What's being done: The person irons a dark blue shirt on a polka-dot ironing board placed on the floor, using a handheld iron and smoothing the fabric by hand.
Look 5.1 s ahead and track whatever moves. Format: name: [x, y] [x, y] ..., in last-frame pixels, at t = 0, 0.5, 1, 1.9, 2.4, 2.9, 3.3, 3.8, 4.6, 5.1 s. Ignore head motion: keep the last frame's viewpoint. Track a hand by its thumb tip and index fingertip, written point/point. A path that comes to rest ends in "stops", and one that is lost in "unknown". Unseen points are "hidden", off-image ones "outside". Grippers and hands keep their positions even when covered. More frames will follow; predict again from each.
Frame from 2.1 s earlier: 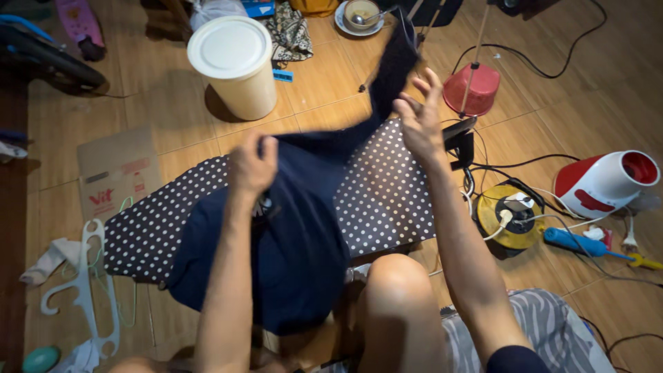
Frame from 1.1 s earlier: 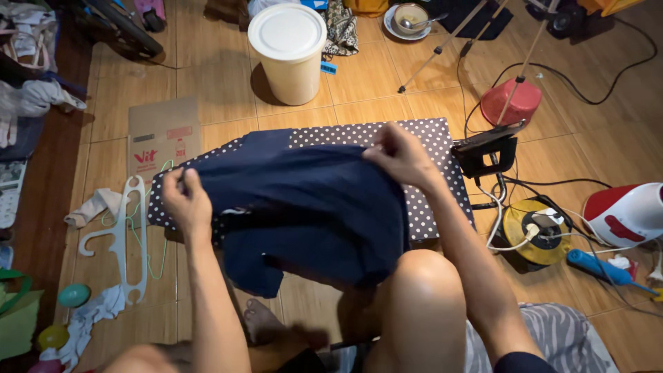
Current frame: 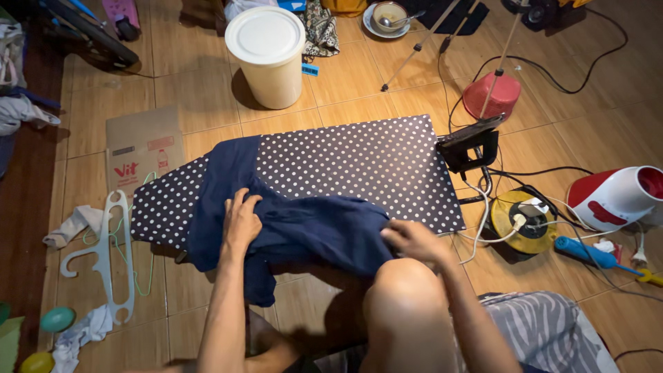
dark blue T-shirt: [290, 226] [293, 229] [270, 230] [281, 222] [279, 210] [289, 217] [281, 218] [320, 221] [411, 234] [359, 251]
left hand: [250, 214]/[259, 198] [224, 196]/[229, 192] [144, 196]/[141, 183] [252, 165]/[244, 157] [151, 165]/[137, 177] [187, 195]/[181, 194] [170, 202]/[156, 199] [203, 205]/[200, 196] [321, 226]/[313, 225] [320, 283]/[313, 276]
right hand: [387, 236]/[389, 238] [391, 224]/[392, 219] [403, 248]/[401, 245] [319, 281]/[317, 248] [390, 170]/[390, 169] [368, 225]/[376, 224] [388, 201]/[396, 196] [476, 176]/[478, 164] [651, 219]/[661, 215] [521, 206]/[532, 206]

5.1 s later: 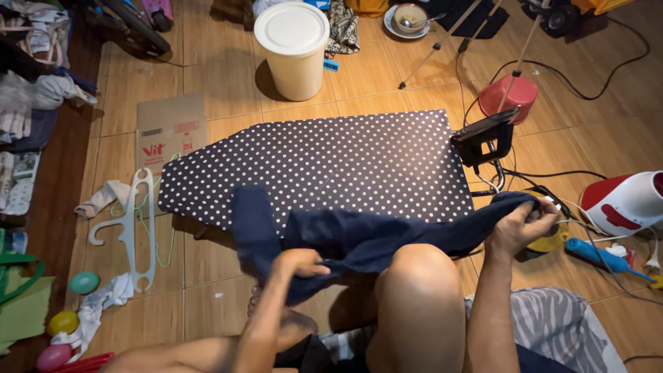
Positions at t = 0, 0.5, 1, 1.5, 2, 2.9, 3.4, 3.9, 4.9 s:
dark blue T-shirt: [368, 238] [373, 236] [321, 226] [296, 220] [312, 185] [309, 188] [313, 186] stops
left hand: [328, 268]/[321, 261] [288, 227]/[283, 217] [163, 216]/[165, 200] [134, 195]/[119, 209] [216, 118]/[200, 92] [194, 176]/[188, 186] [217, 225]/[208, 229] [202, 228]/[198, 237] [384, 200]/[379, 183]
right hand: [530, 200]/[541, 199] [530, 206]/[539, 203] [499, 191]/[506, 193] [474, 181]/[482, 182] [422, 119]/[426, 118] [417, 125]/[424, 117] [434, 198]/[447, 196] [444, 208]/[451, 208] [422, 213]/[429, 207]

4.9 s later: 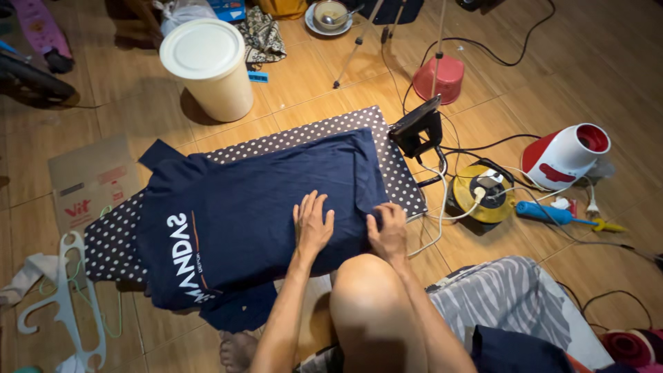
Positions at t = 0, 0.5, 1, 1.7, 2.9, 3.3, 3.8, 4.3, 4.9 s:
dark blue T-shirt: [259, 216] [264, 208] [253, 209] [256, 212] [272, 207] [266, 207] [261, 203] [270, 204] [267, 207]
left hand: [331, 212]/[323, 195] [371, 174]/[350, 169] [359, 140]/[355, 125] [362, 124]/[359, 117] [245, 185]/[229, 168] [233, 174]/[216, 156] [241, 163]/[234, 157] [239, 161]/[237, 156] [245, 161]/[234, 158]
right hand: [370, 217]/[375, 211] [388, 217]/[392, 215] [389, 226]/[392, 225] [399, 232]/[398, 235] [324, 174]/[337, 148] [331, 154]/[348, 130] [343, 133]/[339, 126] [352, 130]/[349, 125] [352, 135]/[348, 128]

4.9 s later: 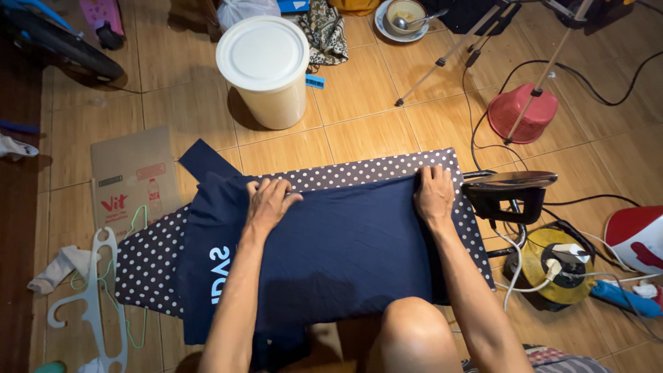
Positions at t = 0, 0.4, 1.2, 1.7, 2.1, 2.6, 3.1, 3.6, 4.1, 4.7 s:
left hand: [300, 196]/[288, 191] [295, 186]/[285, 184] [269, 219]/[245, 198] [188, 233]/[164, 225] [273, 232]/[266, 224] [306, 217]/[281, 194] [295, 213]/[267, 194] [292, 210]/[265, 192] [384, 217]/[372, 189] [359, 217]/[346, 194]
right hand: [423, 181]/[420, 172] [422, 177]/[421, 170] [384, 194]/[406, 166] [395, 195]/[410, 176] [397, 195]/[414, 171] [393, 197]/[424, 172] [394, 197]/[431, 174] [396, 202]/[423, 176] [397, 208]/[420, 182] [492, 220]/[529, 228]

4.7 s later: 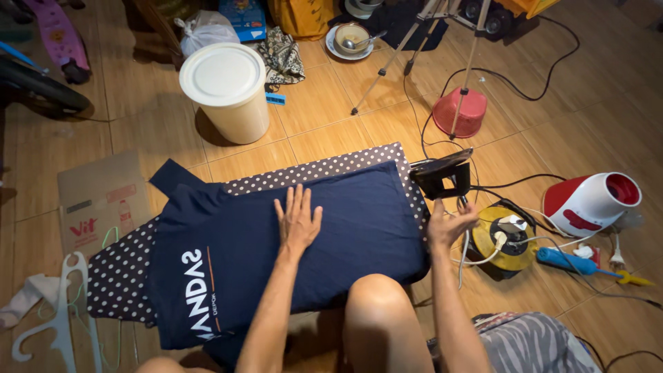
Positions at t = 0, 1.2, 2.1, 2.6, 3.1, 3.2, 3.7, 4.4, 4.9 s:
black clothes iron: [442, 174] [354, 194] [383, 195] [336, 210] [285, 209] [291, 206] [265, 213] [347, 196] [402, 195]
left hand: [319, 208]/[306, 189] [284, 212]/[267, 189] [273, 213]/[253, 190] [243, 212]/[223, 192] [218, 216]/[210, 201] [216, 216]/[210, 203] [214, 215]/[208, 203] [221, 214]/[216, 202] [223, 213]/[217, 201]
right hand: [438, 200]/[470, 203] [334, 185]/[347, 175] [369, 183]/[383, 173] [317, 211]/[327, 196] [264, 207]/[275, 190] [269, 204]/[280, 187] [237, 210]/[250, 194] [330, 190]/[344, 177] [389, 181]/[407, 170]

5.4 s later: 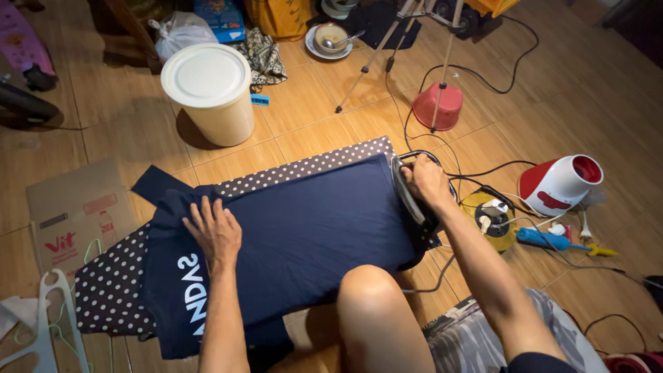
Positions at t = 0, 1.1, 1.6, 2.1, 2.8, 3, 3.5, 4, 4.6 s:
black clothes iron: [414, 197] [460, 204] [456, 211] [398, 185] [407, 189] [397, 184] [395, 161] [398, 158] [369, 175]
left hand: [228, 210]/[217, 200] [368, 201]/[353, 177] [394, 180]/[386, 159] [356, 190]/[344, 169] [353, 193]/[339, 171] [345, 192]/[331, 171] [342, 190]/[328, 168] [339, 191]/[326, 169] [286, 201]/[269, 181]
right hand: [403, 168]/[422, 163] [466, 187]/[484, 190] [456, 199]/[471, 196] [398, 166]/[400, 164] [401, 167]/[409, 164] [394, 163]/[401, 162] [394, 138]/[396, 137] [393, 136]/[405, 133] [364, 161]/[371, 149]

